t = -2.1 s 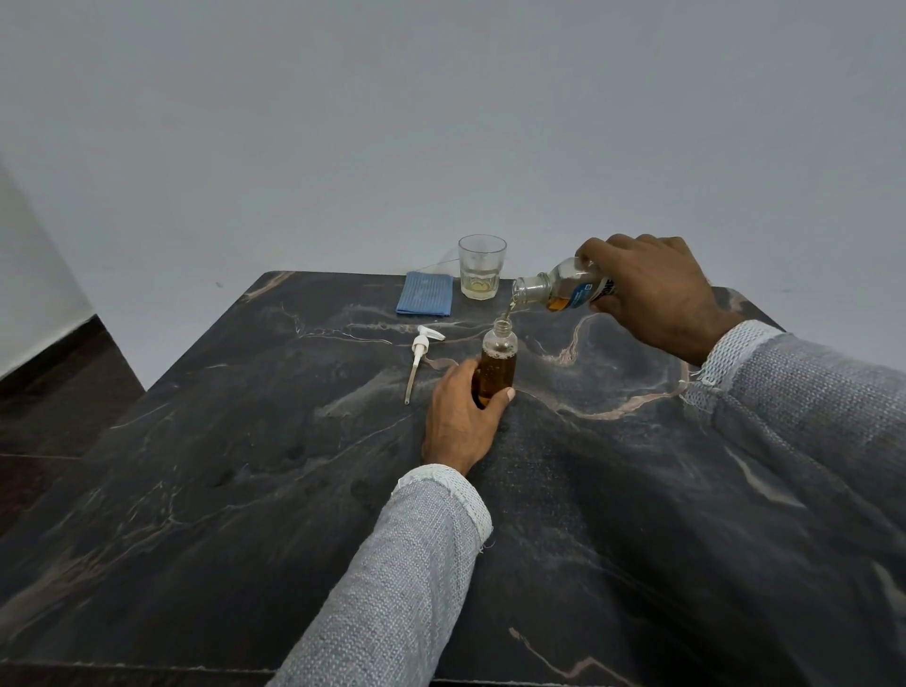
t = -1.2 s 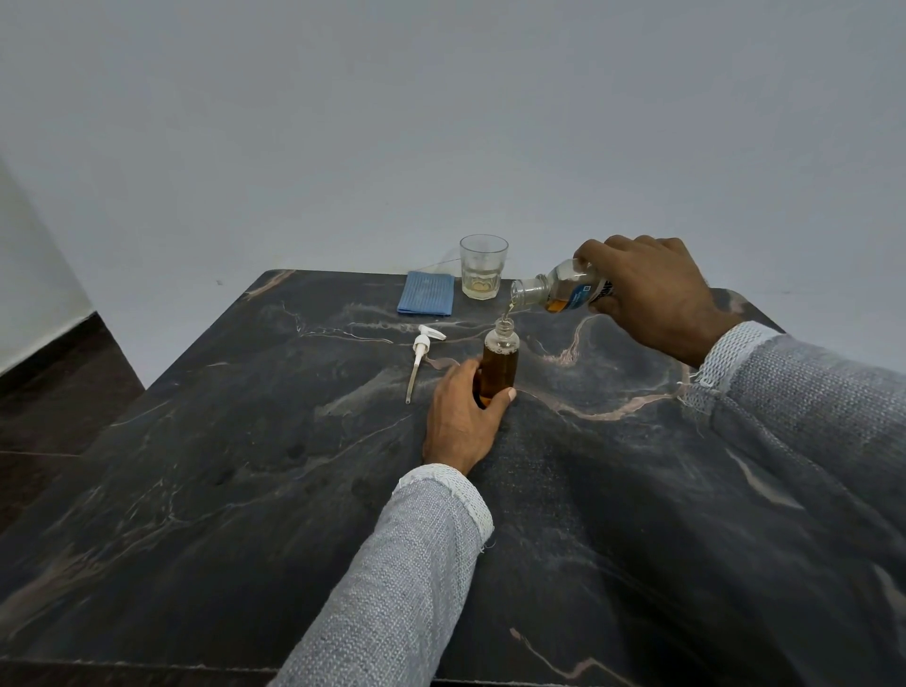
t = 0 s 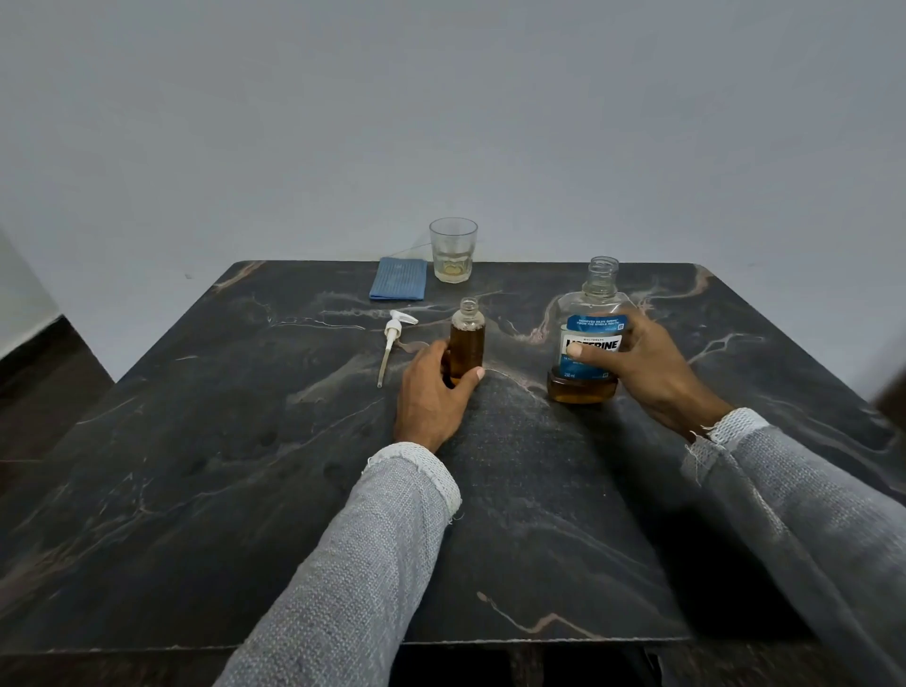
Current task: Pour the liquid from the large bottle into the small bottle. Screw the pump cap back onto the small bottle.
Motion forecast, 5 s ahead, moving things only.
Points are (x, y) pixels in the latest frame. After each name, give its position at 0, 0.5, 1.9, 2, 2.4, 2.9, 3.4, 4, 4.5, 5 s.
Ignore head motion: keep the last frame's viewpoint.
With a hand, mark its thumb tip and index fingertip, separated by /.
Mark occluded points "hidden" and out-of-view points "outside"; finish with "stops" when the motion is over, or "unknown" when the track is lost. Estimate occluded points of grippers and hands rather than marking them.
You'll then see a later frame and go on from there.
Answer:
white pump cap with tube: (392, 329) (392, 329) (392, 329) (392, 329) (392, 329) (392, 329) (401, 317) (405, 217) (445, 185) (468, 265)
left hand: (483, 368)/(460, 343) (483, 368)/(460, 343) (445, 361)/(441, 329) (441, 359)/(441, 329) (432, 362)/(442, 335) (408, 318)/(405, 302) (409, 312)/(389, 329) (412, 216)/(403, 222) (450, 193)/(439, 190) (469, 271)/(463, 255)
right hand: (573, 351)/(583, 312) (584, 361)/(594, 327) (457, 357)/(492, 321) (449, 361)/(480, 322) (449, 366)/(473, 326) stops

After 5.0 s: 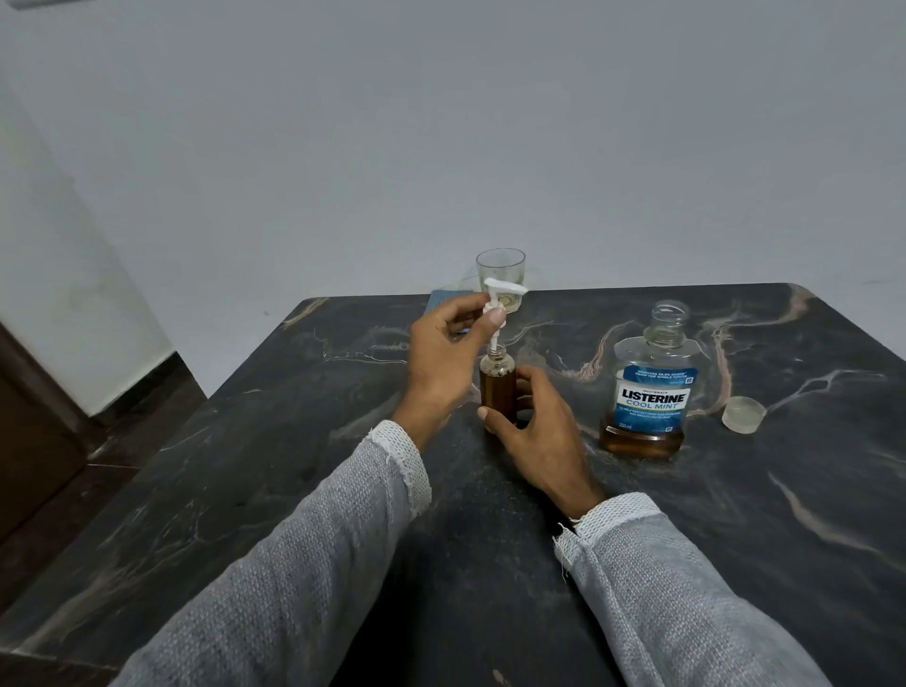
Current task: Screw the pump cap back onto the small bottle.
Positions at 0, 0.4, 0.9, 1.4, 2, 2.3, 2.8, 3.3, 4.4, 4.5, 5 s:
white pump cap with tube: (495, 305) (495, 338) stops
left hand: (497, 311)/(492, 295) (495, 347)/(494, 328) (512, 345)/(489, 324) (508, 349)/(491, 335) (504, 348)/(491, 338) (499, 349)/(502, 337) (500, 348)/(514, 336) (511, 343)/(513, 338) (471, 386)/(462, 361) (483, 391)/(479, 369) (614, 420)/(585, 375)
right hand: (479, 408)/(506, 366) (479, 408)/(503, 369) (479, 408)/(505, 369) (479, 409)/(503, 369) (481, 409)/(503, 367) (481, 410)/(503, 367) (483, 409)/(503, 366) (484, 409)/(504, 367) (492, 409)/(526, 366) (498, 421)/(528, 379) (654, 449)/(673, 446)

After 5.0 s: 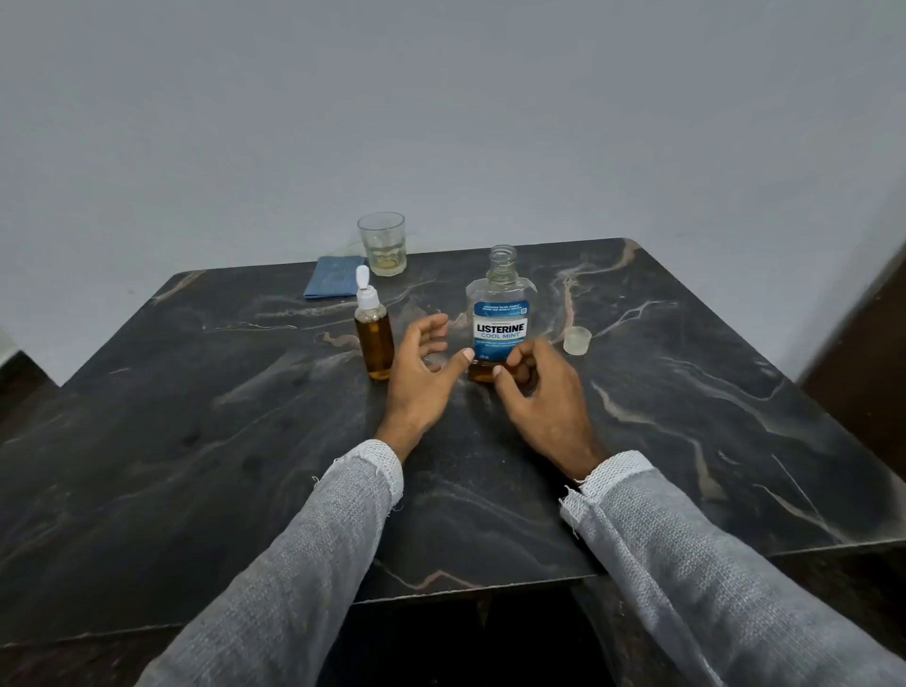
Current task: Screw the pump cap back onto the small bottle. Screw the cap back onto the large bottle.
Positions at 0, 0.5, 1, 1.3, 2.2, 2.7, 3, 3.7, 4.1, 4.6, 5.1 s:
translucent screw cap: (576, 340) (577, 340) (569, 342) (558, 313) (521, 249) (509, 259) stops
left hand: (471, 351)/(447, 317) (506, 360)/(487, 325) (504, 362)/(484, 330) (506, 361)/(486, 331) (510, 367)/(492, 333) stops
right hand: (500, 369)/(514, 365) (557, 345)/(582, 316) (557, 344)/(574, 314) (544, 322)/(570, 285) (519, 261)/(506, 227) (504, 267)/(478, 246) (499, 270)/(487, 244) (496, 269)/(476, 242) (478, 270)/(499, 246) (490, 271)/(486, 248) (478, 263)/(494, 242)

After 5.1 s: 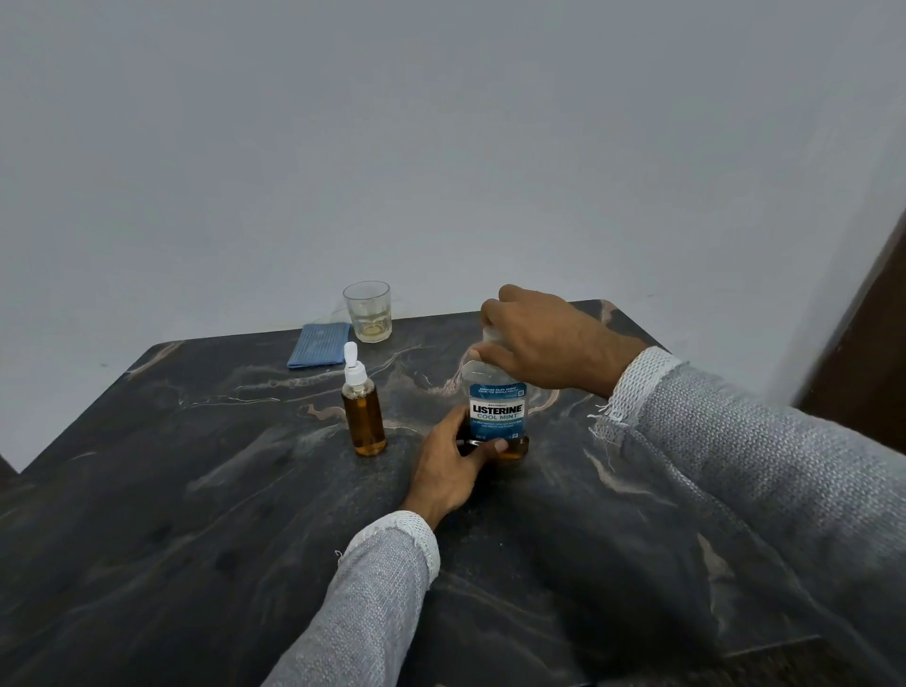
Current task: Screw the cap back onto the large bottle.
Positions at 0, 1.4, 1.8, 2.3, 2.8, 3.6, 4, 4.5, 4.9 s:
large Listerine bottle: (497, 402) (498, 404) (498, 404) (497, 404) (498, 403) (593, 382) (620, 378) stops
translucent screw cap: (493, 336) hidden hidden (493, 339) (500, 341) (604, 325) (629, 320) stops
left hand: (503, 440)/(487, 401) (505, 439)/(485, 404) (504, 440)/(486, 407) (505, 445)/(487, 408) (467, 449)/(472, 405) (473, 442)/(468, 403) (472, 442)/(469, 407) stops
right hand: (467, 339)/(481, 317) (462, 322)/(506, 339) (456, 332)/(498, 343) (455, 340)/(494, 332) (496, 418)/(518, 370) (568, 414)/(603, 387) (594, 408)/(631, 386) (591, 413)/(635, 386) (596, 426)/(639, 393)

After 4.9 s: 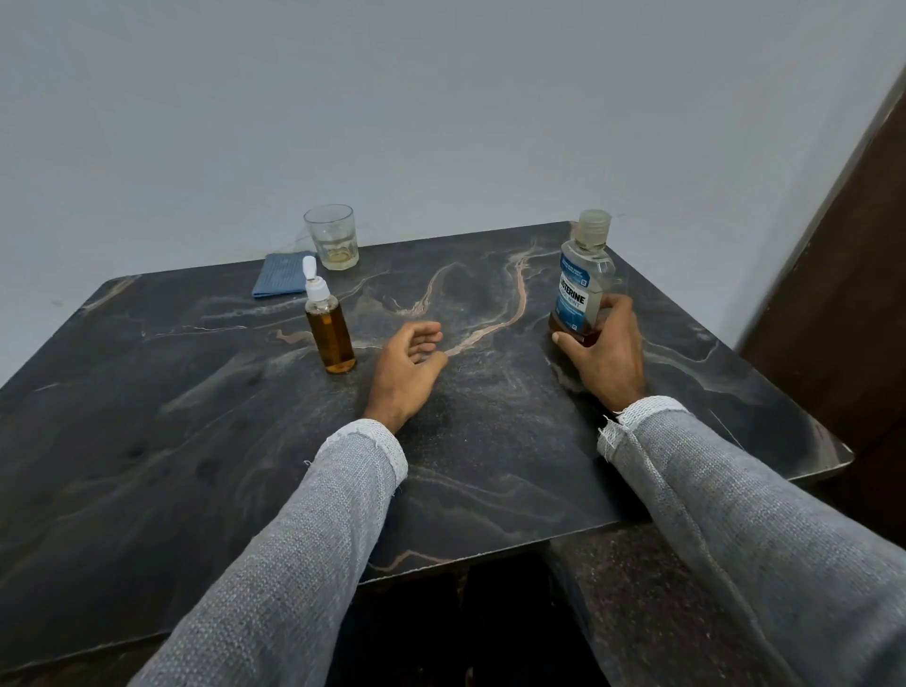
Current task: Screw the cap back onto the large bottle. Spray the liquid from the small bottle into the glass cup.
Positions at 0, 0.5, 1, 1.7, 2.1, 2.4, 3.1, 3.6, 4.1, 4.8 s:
small clear bottle: (330, 334) (330, 334) (332, 330) (360, 330) (374, 307) (392, 265) (390, 270) (404, 307) (406, 339) (406, 339)
white pump cap with tube: (314, 282) (314, 282) (317, 281) (346, 278) (369, 248) (392, 206) (384, 216) (388, 242) (374, 267) (368, 266)
clear glass cup: (333, 237) (333, 237) (333, 237) (333, 237) (333, 237) (333, 237) (333, 234) (331, 266) (337, 290) (341, 297)
left hand: (442, 357)/(439, 325) (431, 356)/(430, 329) (340, 324)/(298, 319) (348, 330)/(353, 297) (327, 303)/(321, 273) (326, 240)/(293, 224) (358, 238)/(319, 223) (360, 282)/(310, 247) (380, 310)/(323, 271) (383, 318)/(324, 280)
right hand: (557, 334)/(598, 301) (554, 330)/(594, 316) (390, 348)/(400, 317) (335, 308)/(349, 243) (354, 269)/(365, 223) (378, 215)/(389, 179) (372, 225)/(378, 189) (368, 249)/(377, 216) (361, 276)/(359, 241) (354, 272)/(353, 246)

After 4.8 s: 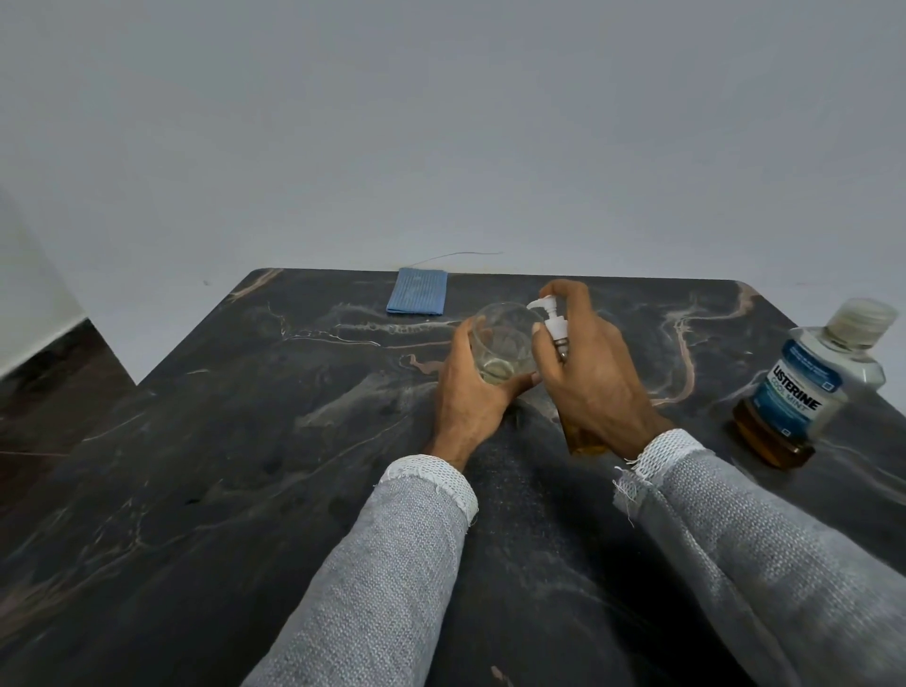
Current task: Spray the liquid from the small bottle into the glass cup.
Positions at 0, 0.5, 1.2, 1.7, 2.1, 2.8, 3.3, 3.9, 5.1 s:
small clear bottle: (573, 407) (567, 405) (562, 398) (566, 399) (573, 388) (563, 343) (547, 294) (540, 271) (536, 266)
white pump cap with tube: (553, 319) (541, 318) (576, 334) (575, 341) (585, 333) (573, 293) (556, 249) (548, 229) (544, 223)
clear glass cup: (504, 343) (501, 343) (484, 345) (482, 348) (480, 349) (481, 324) (482, 281) (481, 266) (481, 264)
left hand: (548, 375)/(482, 317) (543, 372)/(482, 318) (525, 361)/(456, 317) (517, 361)/(451, 320) (508, 390)/(457, 339) (500, 360)/(460, 330) (494, 309)/(462, 289) (496, 294)/(460, 281) (492, 291)/(460, 276)
right hand: (536, 323)/(541, 294) (524, 313)/(531, 298) (528, 350)/(569, 303) (528, 387)/(580, 333) (556, 402)/(600, 341) (548, 370)/(569, 331) (533, 325)/(550, 291) (524, 295)/(547, 270) (521, 290)/(543, 284)

